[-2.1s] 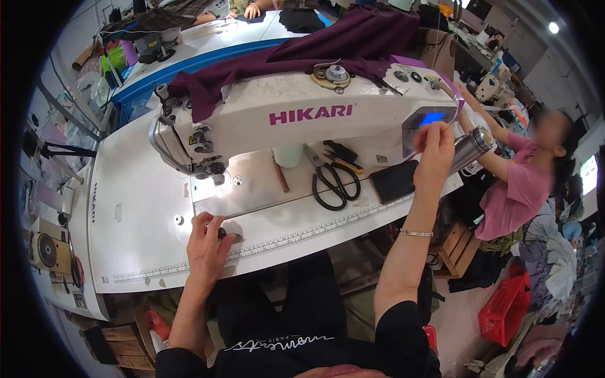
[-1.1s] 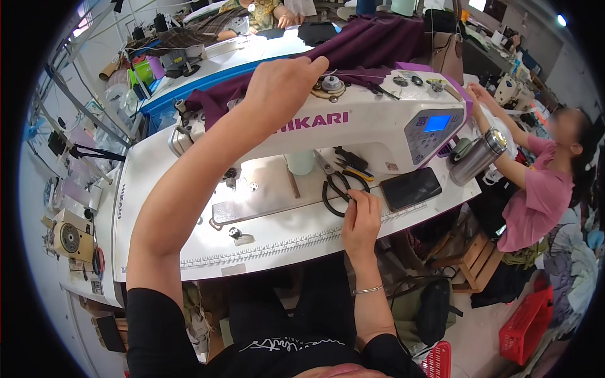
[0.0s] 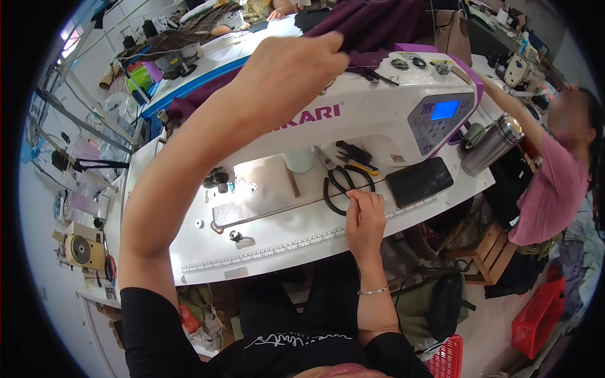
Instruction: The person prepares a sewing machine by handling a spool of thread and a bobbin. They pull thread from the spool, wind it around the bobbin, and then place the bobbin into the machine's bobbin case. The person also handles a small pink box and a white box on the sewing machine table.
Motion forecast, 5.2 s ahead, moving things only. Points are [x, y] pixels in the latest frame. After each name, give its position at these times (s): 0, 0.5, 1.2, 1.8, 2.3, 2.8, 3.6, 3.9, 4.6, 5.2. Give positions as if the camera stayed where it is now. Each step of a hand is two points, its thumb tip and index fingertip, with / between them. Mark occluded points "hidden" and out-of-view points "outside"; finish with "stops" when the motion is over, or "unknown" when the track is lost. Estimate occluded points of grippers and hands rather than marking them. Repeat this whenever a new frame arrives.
left hand: [308, 66]/[310, 64] [298, 61]/[300, 57] [306, 62]/[305, 61] [303, 56]/[306, 53] [313, 71]/[315, 69] [305, 57]/[305, 54] [302, 63]/[303, 59] [306, 59]/[302, 56] [304, 60]/[301, 58] [330, 77]/[327, 70]

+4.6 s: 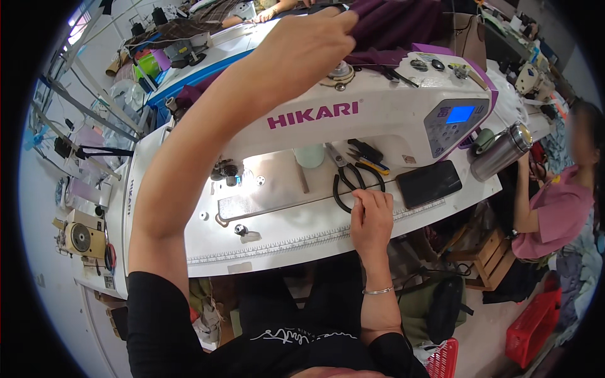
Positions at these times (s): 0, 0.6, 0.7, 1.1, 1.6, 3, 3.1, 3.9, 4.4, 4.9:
small silver bobbin: [204, 215] [204, 215] [204, 215] [204, 215] [204, 215] [241, 241] [241, 242] [243, 253] hidden hidden
metal bobbin case: [240, 230] [240, 230] [240, 230] [240, 230] [240, 230] [247, 243] [246, 244] [243, 254] [236, 255] [220, 248]
left hand: [331, 54]/[329, 51] [355, 73]/[352, 66] [347, 109]/[350, 92] [193, 286]/[199, 281] [159, 268]/[162, 263] [242, 245]/[233, 225] [245, 247]/[238, 228] [245, 261]/[242, 246] [239, 261]/[234, 249] [215, 249]/[219, 238]
right hand: [359, 201]/[358, 193] [368, 201]/[362, 191] [373, 197]/[369, 188] [358, 199]/[355, 191] [285, 221]/[280, 215] [252, 237]/[244, 228] [253, 238]/[245, 227] [248, 244]/[242, 227] [246, 250]/[247, 247] [247, 263]/[246, 261]

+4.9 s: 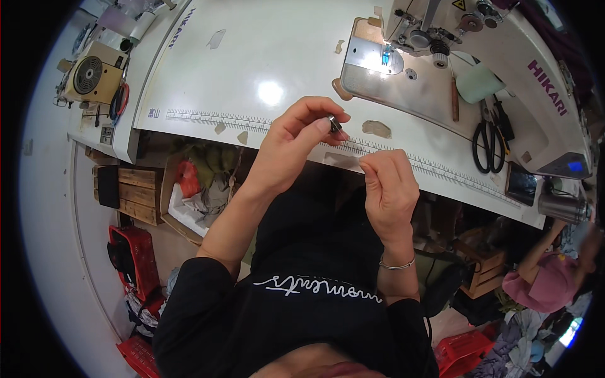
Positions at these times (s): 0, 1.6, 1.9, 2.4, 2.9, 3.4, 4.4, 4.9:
metal bobbin case: [334, 126] [350, 160] [358, 164] [333, 185] hidden hidden hidden hidden
left hand: [328, 124]/[340, 112] [342, 153]/[346, 142] [342, 167]/[346, 155] [333, 177]/[342, 185] [306, 143]/[314, 143] [315, 78]/[322, 77] [336, 67]/[343, 68] [333, 73]/[342, 73]
right hand: [362, 162]/[367, 160] [340, 171]/[351, 147] [346, 178]/[359, 158] [359, 173]/[359, 166] [436, 155]/[437, 149] [435, 160]/[434, 153] stops

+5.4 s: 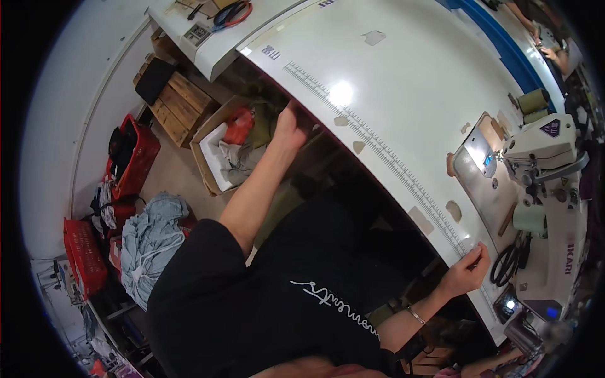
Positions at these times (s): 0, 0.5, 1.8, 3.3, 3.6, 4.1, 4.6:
lavender plastic drawer: hidden [274, 102] [263, 121] stops
pink floral notebook with pen: hidden hidden hidden [235, 100] [332, 80] [338, 79] [338, 79]
left hand: [297, 95]/[307, 92] [255, 102]/[269, 95] [263, 98]/[270, 91] [218, 102]/[226, 93] [310, 77]/[307, 63] [263, 99]/[269, 93] [249, 99]/[262, 86]

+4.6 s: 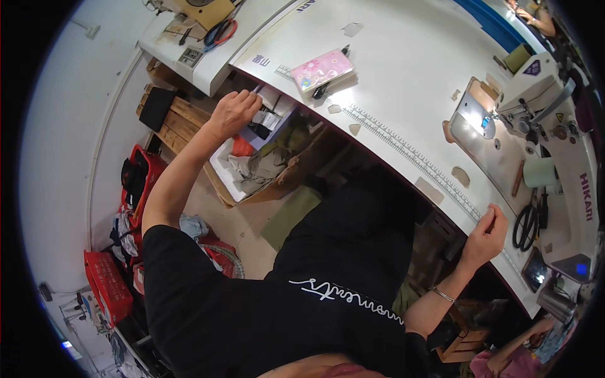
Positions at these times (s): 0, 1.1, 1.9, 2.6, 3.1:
thick white notebook: [271, 97] [265, 102] [251, 103] [213, 97] [251, 89]
left hand: [249, 108]/[258, 94] [250, 110]/[259, 96] [239, 114]/[247, 98] [197, 103]/[195, 95] [238, 109]/[238, 96]
right hand: [493, 210]/[493, 206] [429, 197]/[430, 187] [266, 139]/[263, 130] [280, 127]/[279, 118] [287, 150]/[288, 135]

